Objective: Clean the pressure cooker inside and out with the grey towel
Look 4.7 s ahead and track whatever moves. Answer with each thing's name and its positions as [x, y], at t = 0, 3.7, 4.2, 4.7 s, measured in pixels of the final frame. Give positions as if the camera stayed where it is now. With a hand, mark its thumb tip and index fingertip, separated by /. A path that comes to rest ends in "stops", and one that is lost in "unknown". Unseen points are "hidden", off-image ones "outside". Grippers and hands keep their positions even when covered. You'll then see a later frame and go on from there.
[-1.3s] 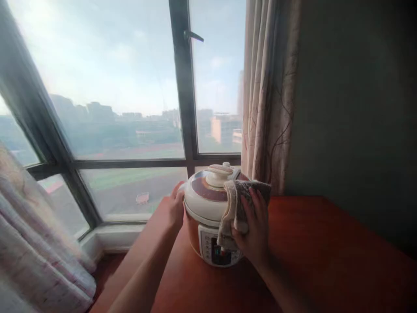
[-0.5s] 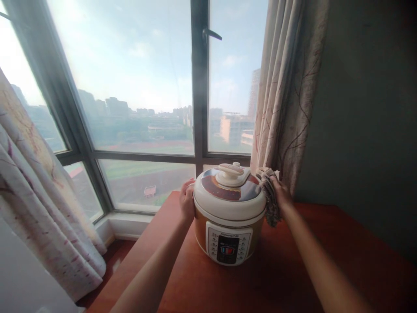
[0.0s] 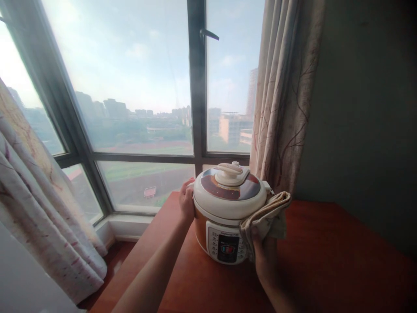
grey patterned towel: [266, 219] [265, 201] hidden hidden
right hand: [254, 225]/[266, 210] [254, 214]/[259, 199] unknown

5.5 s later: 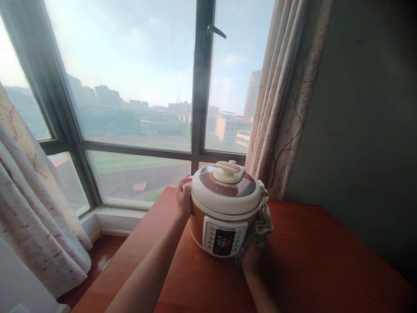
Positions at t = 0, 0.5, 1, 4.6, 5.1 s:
grey patterned towel: [259, 226] [260, 222] [262, 218] [244, 196] [252, 215]

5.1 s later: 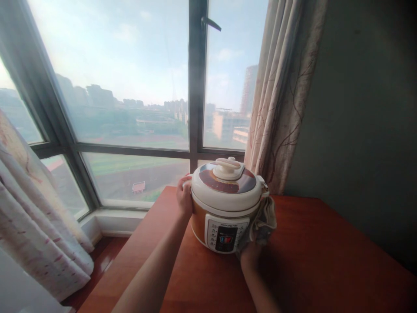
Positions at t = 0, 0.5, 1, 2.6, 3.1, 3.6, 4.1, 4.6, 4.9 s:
grey patterned towel: [254, 210] [261, 225] [242, 204] hidden hidden hidden [229, 248] [240, 230] [237, 187]

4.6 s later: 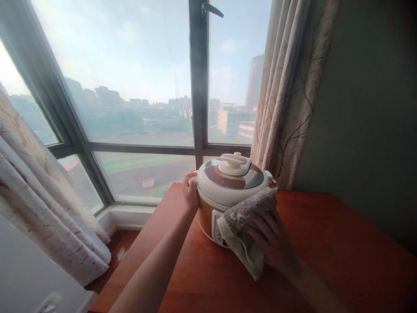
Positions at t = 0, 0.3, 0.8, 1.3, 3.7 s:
grey patterned towel: [246, 226] [242, 183] [235, 247] [220, 232] [183, 218]
left hand: [195, 181]/[197, 177] [195, 180]/[197, 177] [195, 180]/[197, 177] [195, 179]/[199, 176] [199, 226]/[195, 220]
right hand: [252, 238]/[242, 226] [243, 198]/[239, 175] [243, 264]/[227, 259] [211, 250]/[199, 236] [230, 155]/[230, 146]

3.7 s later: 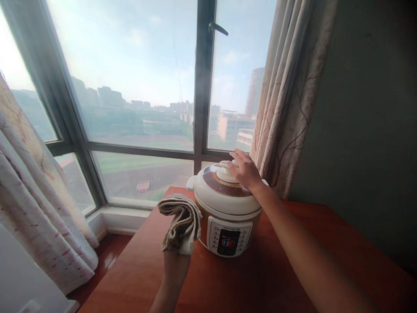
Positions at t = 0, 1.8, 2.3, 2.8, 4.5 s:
grey patterned towel: [180, 223] [193, 239] [194, 238] [195, 237] [200, 247]
left hand: [195, 231]/[191, 225] [205, 237]/[201, 230] unknown
right hand: [230, 162]/[230, 153] [228, 166]/[226, 160] stops

